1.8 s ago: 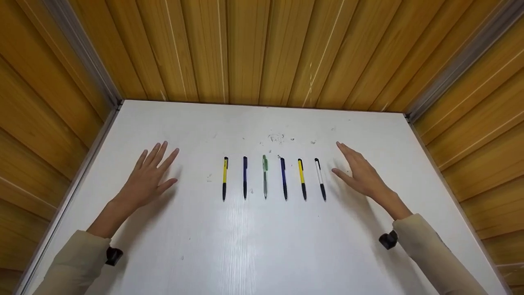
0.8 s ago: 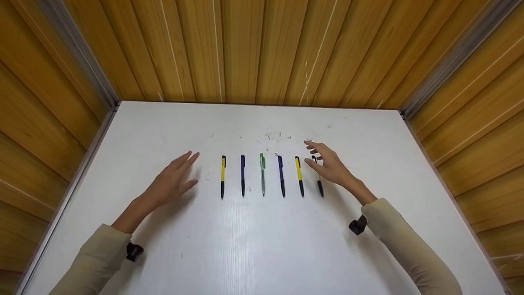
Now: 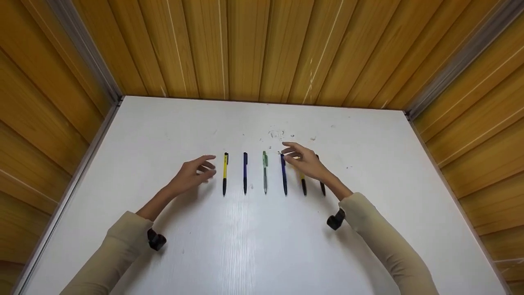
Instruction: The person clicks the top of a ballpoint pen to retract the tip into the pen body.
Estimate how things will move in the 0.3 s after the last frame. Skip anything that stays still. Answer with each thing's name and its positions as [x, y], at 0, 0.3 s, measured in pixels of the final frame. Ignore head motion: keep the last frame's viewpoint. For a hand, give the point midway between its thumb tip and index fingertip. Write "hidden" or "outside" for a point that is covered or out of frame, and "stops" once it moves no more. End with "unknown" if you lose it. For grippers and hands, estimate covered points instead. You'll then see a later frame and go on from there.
right hand: [287, 154] [272, 154]

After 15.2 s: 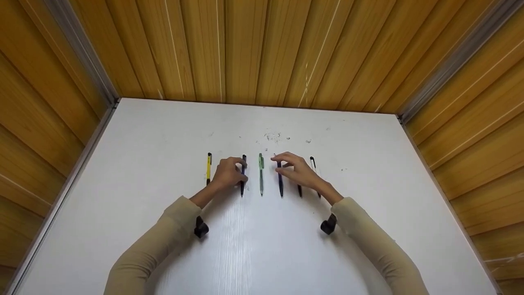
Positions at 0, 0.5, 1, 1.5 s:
dark blue pen: [243, 175] [244, 165] [247, 166] [251, 167]
right hand: [278, 167] [272, 162] [258, 164] [256, 166]

